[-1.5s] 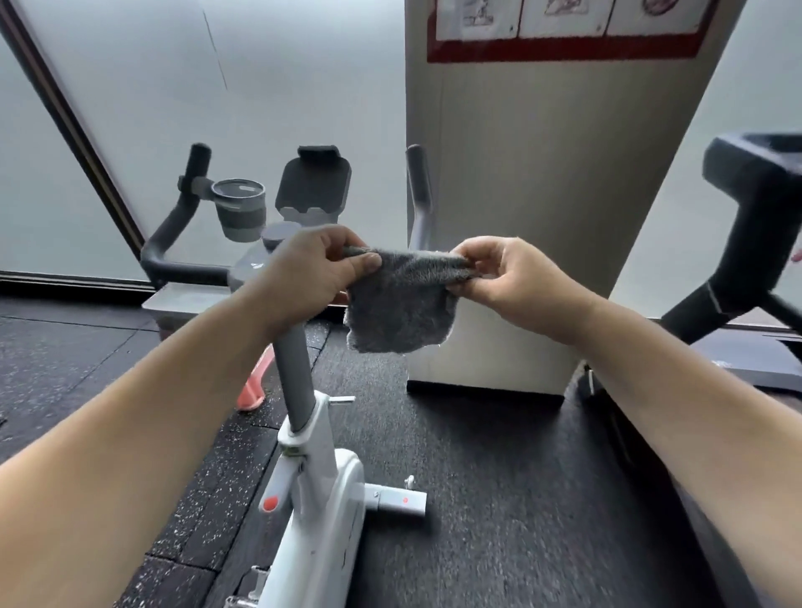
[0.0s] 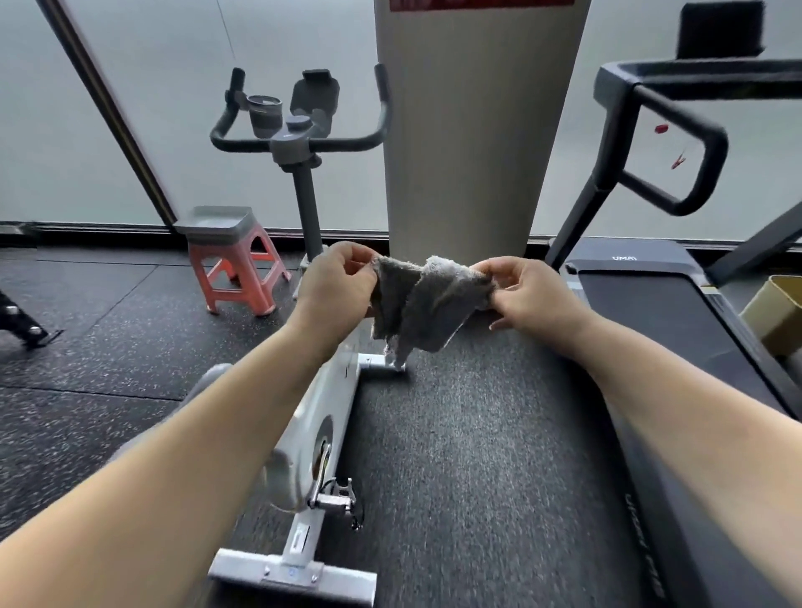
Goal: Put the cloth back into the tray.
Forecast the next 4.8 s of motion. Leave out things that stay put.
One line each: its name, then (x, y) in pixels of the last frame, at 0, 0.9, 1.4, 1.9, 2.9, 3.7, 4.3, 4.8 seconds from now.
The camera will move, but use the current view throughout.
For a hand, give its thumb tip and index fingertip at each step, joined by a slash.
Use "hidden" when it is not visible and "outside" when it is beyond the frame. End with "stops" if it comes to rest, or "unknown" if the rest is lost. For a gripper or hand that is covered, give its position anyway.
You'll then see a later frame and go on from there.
gray cloth: (426, 303) outside outside outside outside outside outside (45, 160)
left hand: (373, 264)/(384, 261) (185, 577)/(195, 591) outside outside outside outside outside (34, 157)/(40, 142)
right hand: (488, 292)/(459, 282) (381, 530)/(355, 528) outside outside outside outside outside (51, 158)/(56, 152)

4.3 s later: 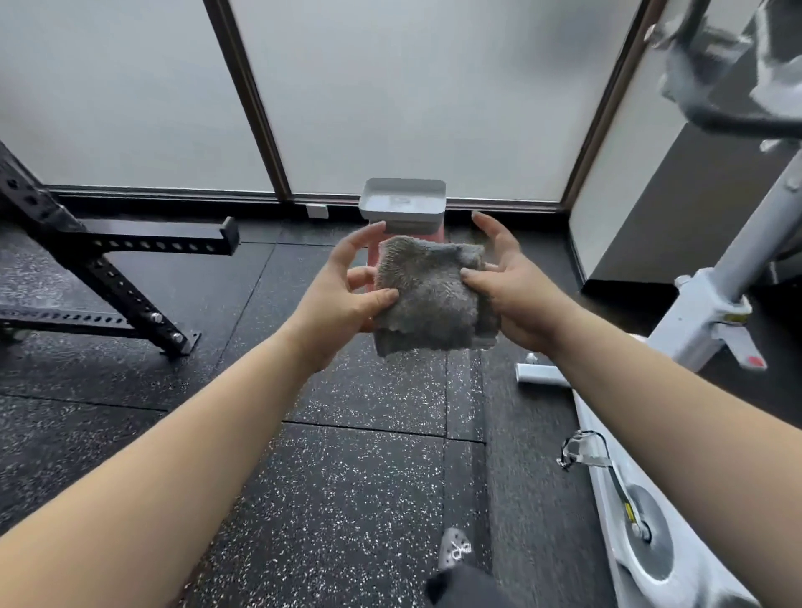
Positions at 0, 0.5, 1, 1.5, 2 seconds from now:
gray cloth: (432, 295) (416, 155) (399, 117) (399, 123) (403, 162)
left hand: (396, 298)/(389, 233) (398, 148)/(401, 120) (385, 118)/(385, 92) (388, 131)/(388, 105) (394, 170)/(394, 151)
right hand: (457, 277)/(461, 220) (433, 152)/(426, 138) (403, 121)/(414, 102) (404, 127)/(413, 110) (409, 164)/(414, 151)

